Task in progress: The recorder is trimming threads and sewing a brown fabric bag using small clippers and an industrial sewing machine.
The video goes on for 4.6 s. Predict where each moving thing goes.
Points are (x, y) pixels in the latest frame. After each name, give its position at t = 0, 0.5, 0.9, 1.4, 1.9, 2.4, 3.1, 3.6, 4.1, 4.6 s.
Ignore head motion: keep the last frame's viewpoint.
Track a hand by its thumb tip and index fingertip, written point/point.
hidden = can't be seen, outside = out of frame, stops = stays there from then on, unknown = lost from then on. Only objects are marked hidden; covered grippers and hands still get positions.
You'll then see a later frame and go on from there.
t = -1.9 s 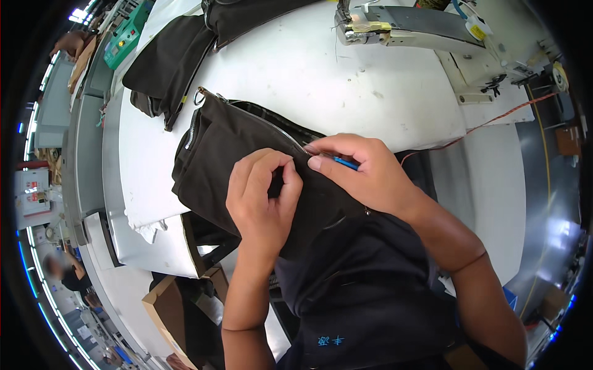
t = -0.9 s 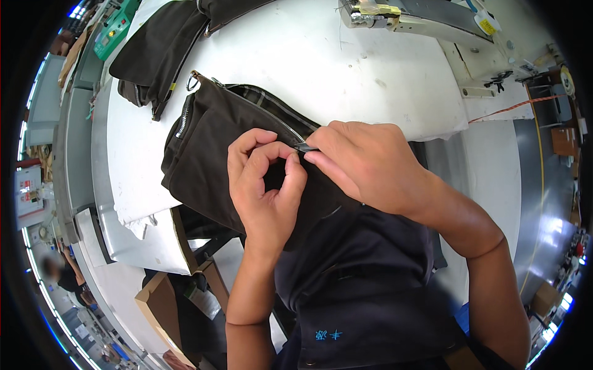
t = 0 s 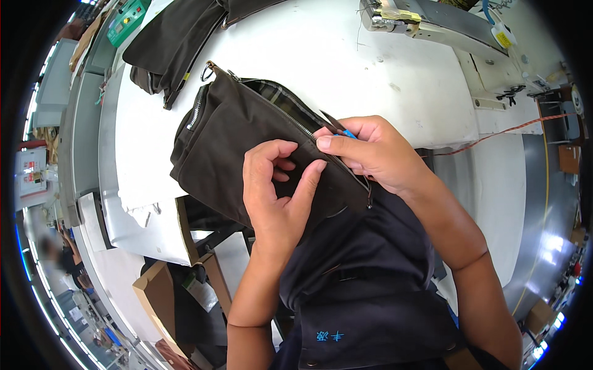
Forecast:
dark brown zippered bag with plaid lining: (261, 144) (258, 147) (256, 151) (260, 147) (256, 148) (257, 151) stops
blue-handled thread clippers: (345, 131) (343, 140) (336, 141) (342, 133) (339, 135) (336, 137) (328, 150) (318, 157) (324, 156) (325, 148)
left hand: (316, 166)/(291, 147) (329, 167)/(291, 150) (321, 167)/(292, 151) (311, 162)/(294, 148) (323, 162)/(295, 151) (318, 168)/(301, 154) (306, 163)/(303, 166) (293, 169)/(292, 176) (298, 161)/(301, 165) (294, 159)/(294, 168)
right hand: (321, 140)/(311, 142) (317, 149)/(311, 153) (312, 150)/(313, 158) (318, 140)/(313, 143) (316, 145)/(314, 150) (326, 152)/(322, 156) (317, 163)/(313, 165) (310, 169)/(312, 167) (316, 167)/(316, 158) (314, 159)/(316, 151)

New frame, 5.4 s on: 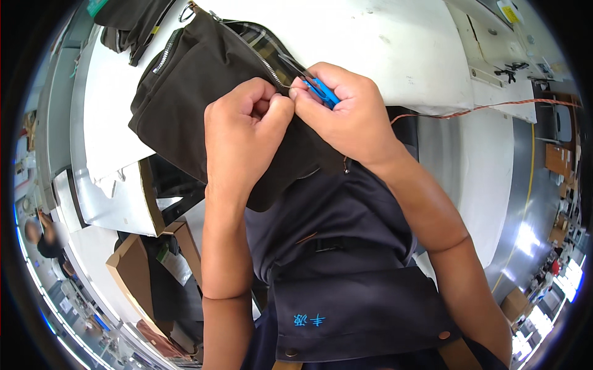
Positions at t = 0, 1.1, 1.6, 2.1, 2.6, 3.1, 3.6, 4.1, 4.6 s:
dark brown zippered bag with plaid lining: (230, 100) (231, 98) (235, 96) (233, 99) (228, 96) (244, 90) (240, 92) (242, 89) (243, 88)
blue-handled thread clippers: (315, 85) (326, 86) (324, 108) (308, 147) (386, 103) (327, 82) (321, 91) (328, 93) (331, 82)
left hand: (279, 99)/(273, 109) (287, 91)/(288, 96) (279, 99)/(282, 102) (265, 88)/(270, 96) (300, 86)/(269, 103) (275, 95)/(277, 93) (274, 96)/(276, 88) (277, 95)/(279, 91) (287, 92)/(288, 90)
right hand: (293, 95)/(301, 96) (303, 88)/(305, 93) (306, 104)/(300, 90) (307, 143)/(292, 119) (362, 94)/(356, 85) (309, 88)/(306, 57) (320, 104)/(310, 78) (311, 109)/(308, 83) (307, 90)/(315, 84)

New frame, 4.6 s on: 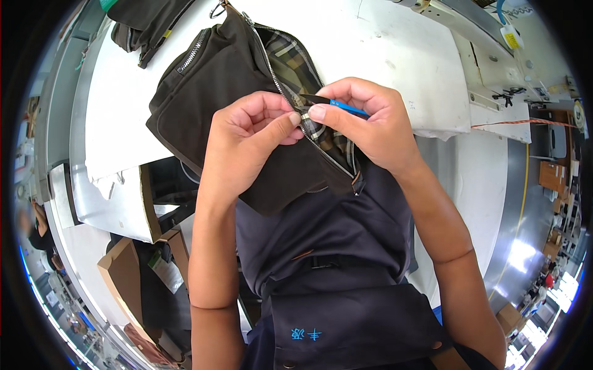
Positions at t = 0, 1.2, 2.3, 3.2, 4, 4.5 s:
dark brown zippered bag with plaid lining: (250, 105) (252, 104) (254, 110) (261, 111) (255, 106) (253, 104)
blue-handled thread clippers: (335, 105) (341, 102) (411, 70) (372, 131) (336, 137) (340, 137)
left hand: (292, 112)/(293, 110) (301, 120)/(297, 119) (296, 125)/(284, 135) (295, 113)/(299, 133) stops
right hand: (312, 112)/(319, 106) (319, 85)/(331, 117) (379, 70)/(408, 107) (348, 131)/(348, 115) (320, 146)/(333, 126) (326, 141)/(336, 126)

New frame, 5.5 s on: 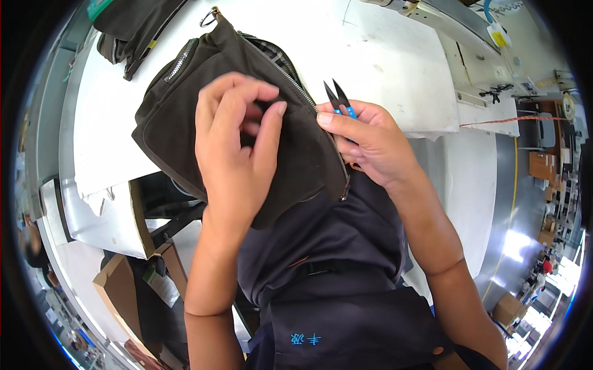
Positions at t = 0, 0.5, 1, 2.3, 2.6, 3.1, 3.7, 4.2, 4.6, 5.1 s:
dark brown zippered bag with plaid lining: (241, 118) (236, 120) (242, 119) (248, 117) (244, 119) (243, 118) (242, 121) (247, 118) (254, 121) (248, 125)
blue-handled thread clippers: (342, 105) (323, 119) (324, 121) (327, 122) (327, 124) (322, 121) (318, 120) (316, 103) (310, 101) (326, 87)
left hand: (277, 110)/(276, 89) (296, 130)/(280, 121) (294, 130)/(286, 125) (295, 126)/(287, 119) (298, 128)/(290, 120) (297, 124)/(290, 121) (291, 120)/(286, 120) (296, 113)/(284, 109) (290, 117)/(281, 118) (302, 120)/(289, 107)
right hand: (322, 114)/(314, 116) (299, 127)/(300, 127) (307, 127)/(311, 124) (314, 129)/(321, 109) (324, 138)/(331, 121) (333, 132)/(338, 128) (324, 130)/(326, 124) (308, 115)/(309, 112) (305, 113)/(310, 108) (309, 104)/(305, 104)

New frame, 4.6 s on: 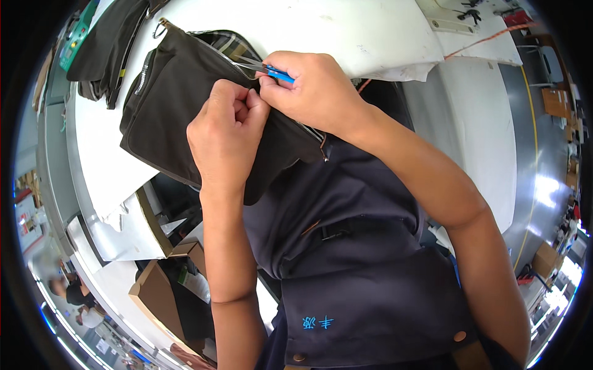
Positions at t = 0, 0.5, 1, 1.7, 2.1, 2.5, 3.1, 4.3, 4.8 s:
blue-handled thread clippers: (268, 70) (279, 53) (280, 49) (278, 45) (277, 42) (278, 39) (279, 42) (291, 44) (280, 64)
left hand: (252, 92)/(244, 95) (265, 91)/(249, 83) (262, 86)/(247, 78) (262, 86)/(257, 90) (259, 87)/(259, 82) (265, 78)/(253, 81) (206, 91)/(205, 96) (254, 91)/(253, 90) (257, 93)/(254, 91)
right hand: (265, 83)/(271, 78) (265, 74)/(266, 76) (267, 72)/(275, 78) (262, 67)/(271, 76) (259, 61)/(287, 70) (267, 65)/(283, 68) (263, 65)/(281, 72) (263, 60)/(266, 61) (288, 70)/(276, 57)

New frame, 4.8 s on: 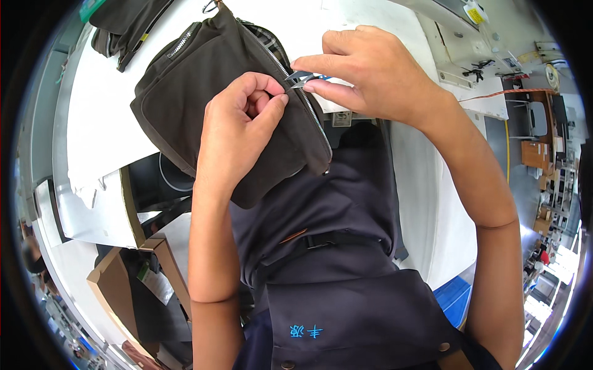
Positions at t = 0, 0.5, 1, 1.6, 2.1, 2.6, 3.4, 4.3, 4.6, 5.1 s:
blue-handled thread clippers: (313, 78) (314, 77) (312, 79) (309, 77) (330, 78) (317, 83) (309, 86) (305, 93) (302, 91) (296, 90)
left hand: (281, 98)/(278, 96) (283, 98)/(280, 96) (280, 100)/(279, 98) (279, 100)/(276, 97) (279, 101)/(276, 97) (282, 102)/(267, 104) (278, 98)/(273, 89) (280, 94)/(272, 92) stops
right hand: (319, 86)/(312, 70) (319, 84)/(311, 70) (313, 91)/(308, 75) (310, 88)/(306, 72) (306, 92)/(305, 91) (292, 95)/(287, 102) (299, 89)/(301, 88) (300, 105)/(307, 87) (311, 108)/(317, 100) (311, 112)/(314, 104)

